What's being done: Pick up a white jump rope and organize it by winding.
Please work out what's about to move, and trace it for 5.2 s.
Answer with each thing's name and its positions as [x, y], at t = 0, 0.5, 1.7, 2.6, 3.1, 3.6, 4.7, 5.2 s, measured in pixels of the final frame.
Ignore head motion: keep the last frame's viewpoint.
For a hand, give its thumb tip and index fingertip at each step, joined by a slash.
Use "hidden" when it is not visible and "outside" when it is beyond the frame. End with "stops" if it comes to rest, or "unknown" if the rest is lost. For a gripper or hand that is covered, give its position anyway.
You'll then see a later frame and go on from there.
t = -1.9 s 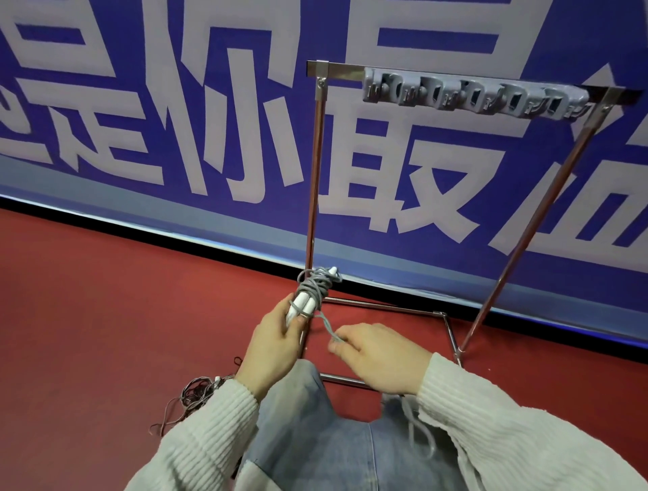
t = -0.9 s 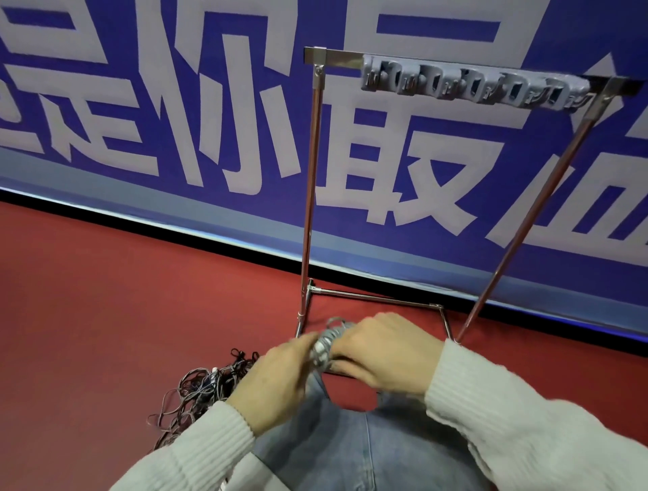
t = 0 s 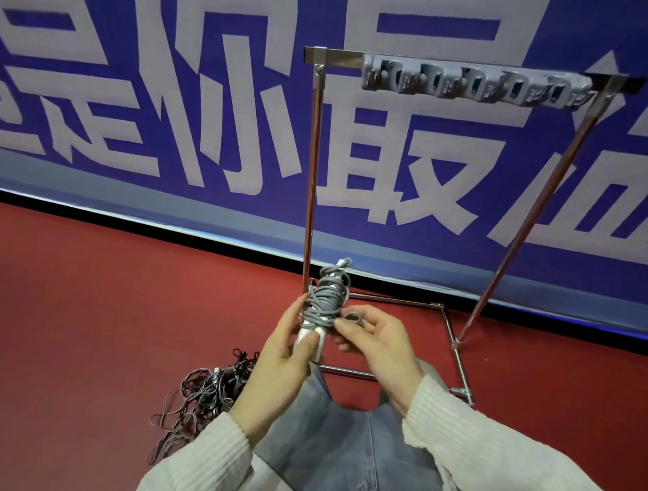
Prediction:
white-handled jump rope: [324, 304] [309, 298] [319, 304] [309, 296] [312, 295] [313, 287] [311, 293] [301, 306]
left hand: [314, 329]/[314, 295] [310, 307]/[317, 281] [326, 308]/[332, 296] [316, 301]/[323, 293] [315, 298]/[321, 289] [322, 302]/[322, 289] [312, 298]/[319, 287] [301, 304]/[299, 289]
right hand: [334, 324]/[336, 321] [337, 307]/[327, 305] [333, 310]/[327, 307] [323, 309]/[318, 303] [326, 302]/[322, 297] [323, 303]/[319, 299] [333, 302]/[333, 307] [333, 293]/[339, 303]

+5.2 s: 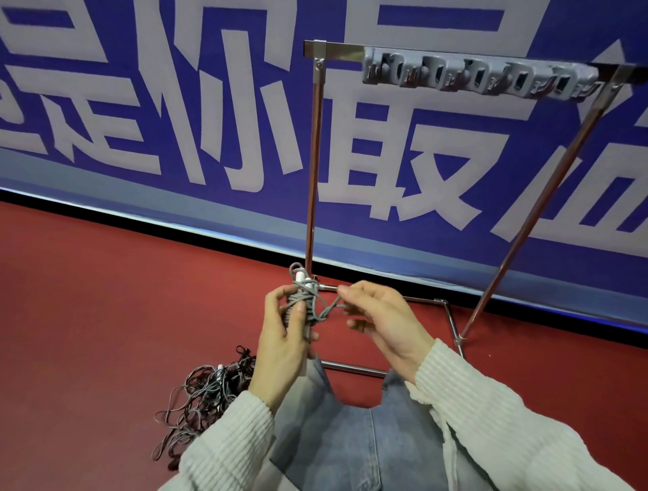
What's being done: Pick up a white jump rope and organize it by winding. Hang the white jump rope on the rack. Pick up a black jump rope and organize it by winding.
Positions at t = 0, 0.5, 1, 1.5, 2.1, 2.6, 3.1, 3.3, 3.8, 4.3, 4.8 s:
white-handled jump rope: [303, 303] [337, 273] [355, 221] [373, 148] [371, 108] [366, 114] [371, 115] [368, 121] stops
left hand: [302, 302]/[301, 286] [326, 277]/[331, 252] [353, 214]/[364, 200] [371, 99]/[375, 97] [370, 60]/[377, 66] [365, 66]/[366, 62] [364, 81]/[366, 70] [348, 92]/[351, 88] [324, 140]/[329, 146] [239, 276]/[245, 277] [208, 351]/[213, 356]
right hand: [335, 290]/[341, 300] [353, 276]/[356, 256] [368, 203]/[371, 193] [385, 130]/[389, 130] [389, 66]/[382, 70] [393, 73]/[379, 79] [389, 90]/[383, 86] [393, 102]/[394, 97] [338, 164]/[333, 166] [268, 287]/[265, 292] [237, 355]/[238, 363]

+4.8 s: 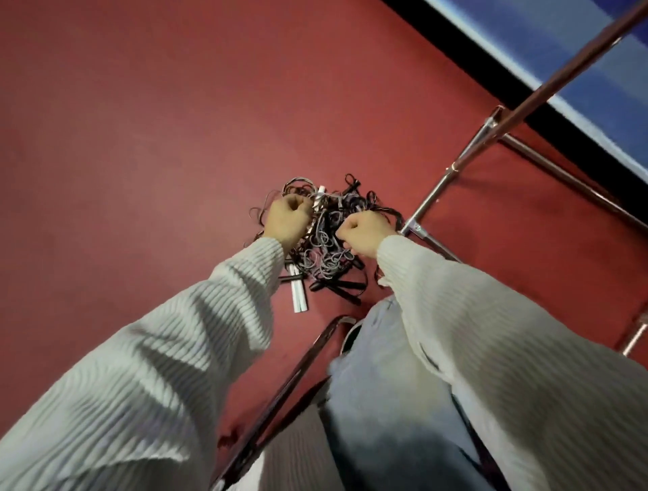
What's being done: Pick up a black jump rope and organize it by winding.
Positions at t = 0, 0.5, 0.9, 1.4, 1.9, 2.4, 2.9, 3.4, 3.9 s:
black-handled jump rope: hidden [330, 235] [341, 222] [287, 232] [347, 64] outside outside outside [636, 429]
left hand: [308, 204]/[312, 212] [329, 233]/[318, 225] [339, 223]/[355, 231] [265, 57]/[318, 53] [360, 302]/[357, 231] [341, 176]/[349, 219] unknown
right hand: [342, 233]/[340, 241] [355, 238]/[352, 244] [340, 239]/[332, 199] [297, 196]/[296, 211] unknown

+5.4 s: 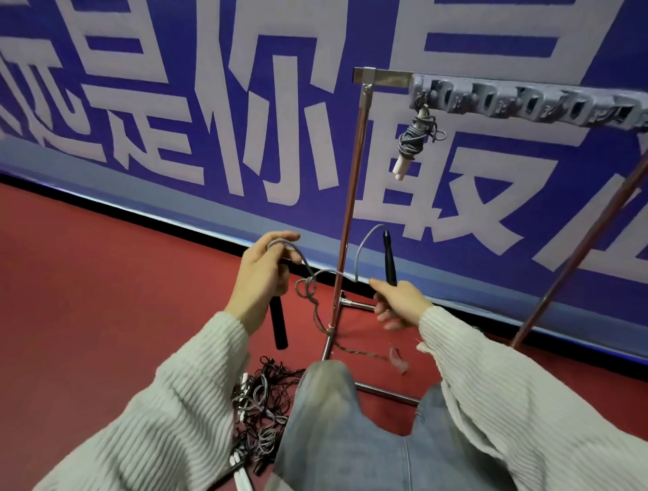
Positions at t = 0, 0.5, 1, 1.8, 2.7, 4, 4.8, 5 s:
black-handled jump rope: [326, 285] [330, 282] [349, 269] [314, 275] [295, 239] [347, 278] [360, 276] [378, 293]
left hand: [277, 249]/[296, 240] [313, 237]/[315, 222] [315, 251]/[316, 239] [325, 252]/[333, 255] [300, 214]/[305, 220] [352, 284]/[344, 290] [351, 260]/[346, 278] [377, 289]/[370, 282]
right hand: [368, 281]/[374, 302] [327, 274]/[319, 278] [332, 252]/[340, 271] [305, 304]/[316, 260] [335, 280]/[333, 292] [349, 299]/[364, 313] [370, 271]/[351, 289] [363, 261]/[356, 284]

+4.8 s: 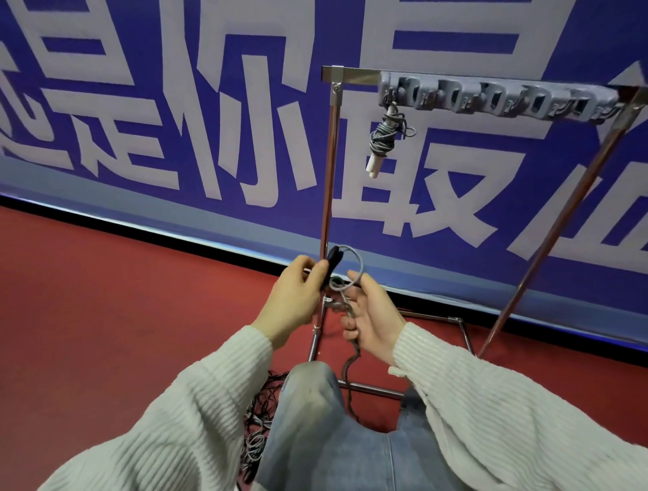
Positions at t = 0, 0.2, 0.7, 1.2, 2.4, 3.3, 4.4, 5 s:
black-handled jump rope: [334, 275] [353, 291] [343, 263] [315, 321] [307, 259] [319, 318] [320, 324] [269, 265]
left hand: [325, 260]/[321, 278] [351, 288]/[345, 281] [324, 264]/[324, 277] [330, 317]/[318, 306] [302, 264]/[291, 268] [303, 313]/[293, 323] [313, 330]/[301, 349] [259, 264]/[259, 287]
right hand: [345, 270]/[326, 290] [337, 260]/[331, 284] [352, 251]/[345, 274] [297, 301]/[315, 316] [312, 301]/[306, 323] [332, 250]/[325, 267] [345, 265]/[337, 272] [343, 348]/[340, 351]

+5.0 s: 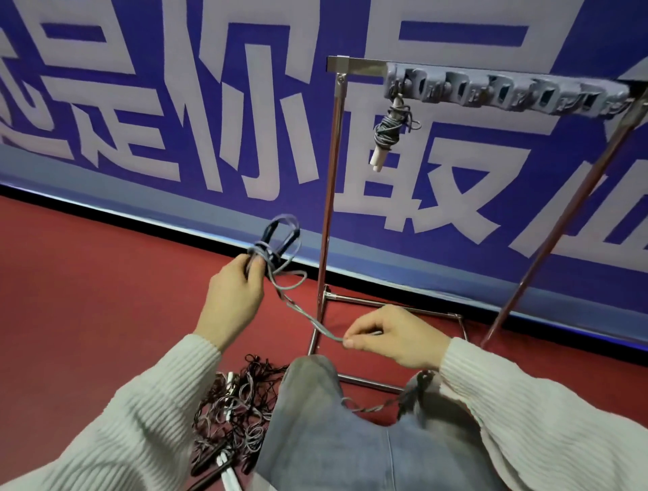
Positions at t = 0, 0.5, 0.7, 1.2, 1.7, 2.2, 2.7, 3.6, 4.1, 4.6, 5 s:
black-handled jump rope: [271, 257] [349, 337] [294, 253] [354, 337] [330, 304] [303, 262] [356, 340] [251, 240] [361, 353] [280, 248] [365, 370]
left hand: [262, 256]/[261, 280] [337, 340]/[349, 347] [282, 256]/[292, 280] [342, 334]/[338, 350] [317, 312]/[305, 313] [298, 278]/[295, 289] [336, 345]/[339, 334] [238, 251]/[245, 263] [346, 355]/[342, 344] [272, 264]/[278, 271] [351, 370]/[354, 364]
right hand: [345, 342]/[341, 345] [368, 256]/[366, 266] [344, 313]/[350, 326] [345, 289]/[349, 291] [351, 317]/[353, 317] [344, 328]/[337, 344] [343, 305]/[357, 304] [361, 332]/[339, 317] [349, 294]/[343, 290] [356, 312]/[357, 335] [350, 313]/[353, 312]

